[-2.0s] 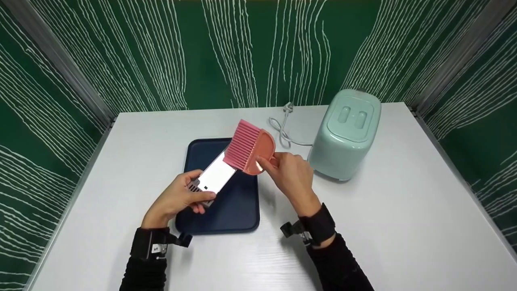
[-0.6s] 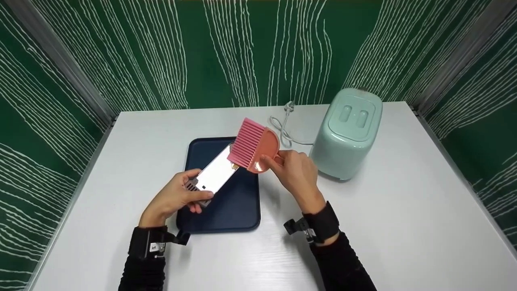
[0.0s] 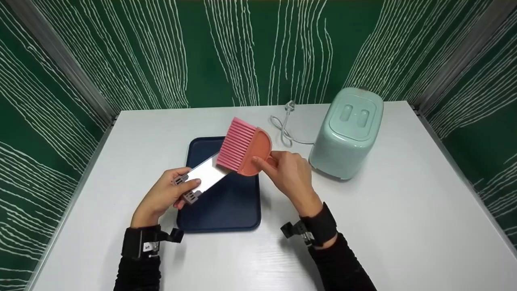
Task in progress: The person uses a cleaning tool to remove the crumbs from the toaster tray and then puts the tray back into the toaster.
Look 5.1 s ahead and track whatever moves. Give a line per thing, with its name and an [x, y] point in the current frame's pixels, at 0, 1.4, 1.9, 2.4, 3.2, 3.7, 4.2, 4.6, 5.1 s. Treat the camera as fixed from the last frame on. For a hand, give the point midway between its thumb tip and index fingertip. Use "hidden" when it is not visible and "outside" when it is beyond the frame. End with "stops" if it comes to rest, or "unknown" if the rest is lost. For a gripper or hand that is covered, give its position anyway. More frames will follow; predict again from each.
pink hand brush: [248, 149] [229, 166] [234, 164] [238, 161] [245, 159] [251, 152] [234, 159] [235, 162] [247, 153]
left hand: [211, 178] [204, 176] [202, 174] [201, 174] [200, 175] [198, 175] [202, 175] stops
right hand: [275, 165] [257, 178] [260, 176] [264, 174] [269, 172] [276, 166] [261, 173] [263, 175] [273, 168]

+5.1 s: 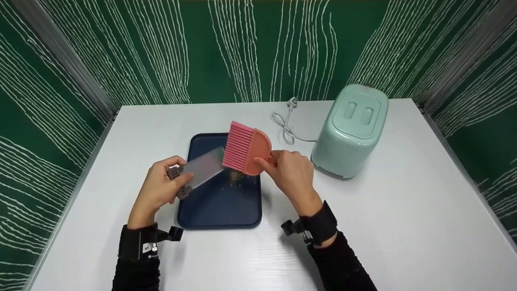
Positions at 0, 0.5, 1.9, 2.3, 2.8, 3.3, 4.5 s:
pink hand brush: [249, 150] [231, 154] [233, 158] [231, 164] [238, 159] [248, 150] [248, 152]
right hand: [275, 165] [259, 170] [262, 172] [259, 176] [266, 172] [273, 164] [271, 164]

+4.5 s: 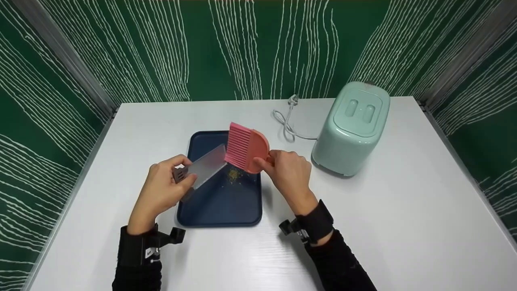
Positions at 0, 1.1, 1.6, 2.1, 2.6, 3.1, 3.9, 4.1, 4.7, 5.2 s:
pink hand brush: [249, 150] [248, 150] [250, 150] [246, 147] [235, 157] [251, 148] [248, 148] [248, 149] [251, 151] [251, 144]
right hand: [272, 162] [271, 163] [277, 165] [272, 163] [264, 171] [275, 162] stops

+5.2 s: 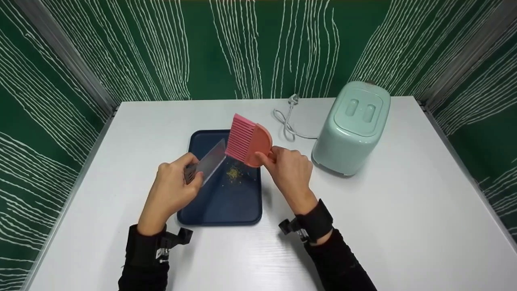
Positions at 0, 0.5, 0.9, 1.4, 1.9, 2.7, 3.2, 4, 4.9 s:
metal toaster crumb tray: [208, 163] [210, 162] [207, 160] [203, 154] [210, 152] [214, 154] stops
pink hand brush: [251, 143] [249, 147] [249, 151] [241, 165] [227, 193] [237, 171] [242, 169] stops
right hand: [275, 159] [271, 162] [273, 164] [272, 175] [260, 195] [268, 179] [271, 176] stops

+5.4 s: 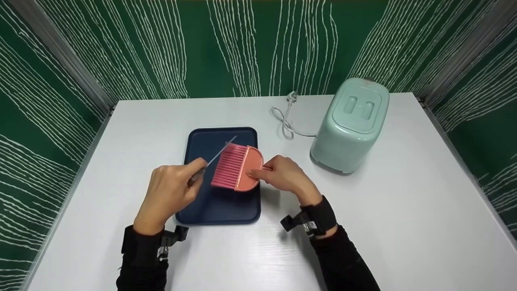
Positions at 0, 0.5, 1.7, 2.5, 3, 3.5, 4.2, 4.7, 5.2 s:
metal toaster crumb tray: [216, 156] [213, 154] [212, 153] [212, 155] [210, 154] [204, 148] [200, 146] [198, 142] [196, 139]
pink hand brush: [242, 168] [239, 173] [238, 175] [242, 163] [239, 174] [240, 172] [248, 162] [260, 160] [276, 164]
left hand: [211, 171] [209, 168] [208, 168] [211, 168] [209, 167] [203, 160] [199, 156] stops
right hand: [270, 175] [269, 180] [268, 182] [271, 173] [269, 181] [272, 179] [277, 173] [290, 172] [302, 176]

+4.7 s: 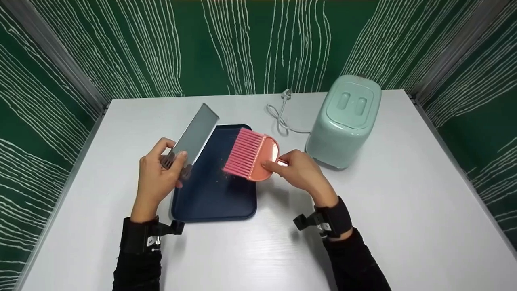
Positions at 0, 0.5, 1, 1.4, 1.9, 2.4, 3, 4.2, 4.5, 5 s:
metal toaster crumb tray: [194, 138] [192, 136] [191, 135] [192, 136] [197, 138] [203, 139] [210, 137] [250, 153] [259, 156] [264, 161]
pink hand brush: [255, 156] [271, 160] [285, 172] [285, 176] [283, 179] [283, 181] [282, 181] [287, 175] stops
left hand: [195, 151] [193, 150] [194, 150] [195, 151] [199, 151] [205, 153] [212, 152] [252, 168] [262, 173] [267, 175]
right hand: [285, 167] [298, 171] [312, 181] [314, 186] [310, 190] [308, 192] [307, 188] [278, 172] [275, 178] [269, 180]

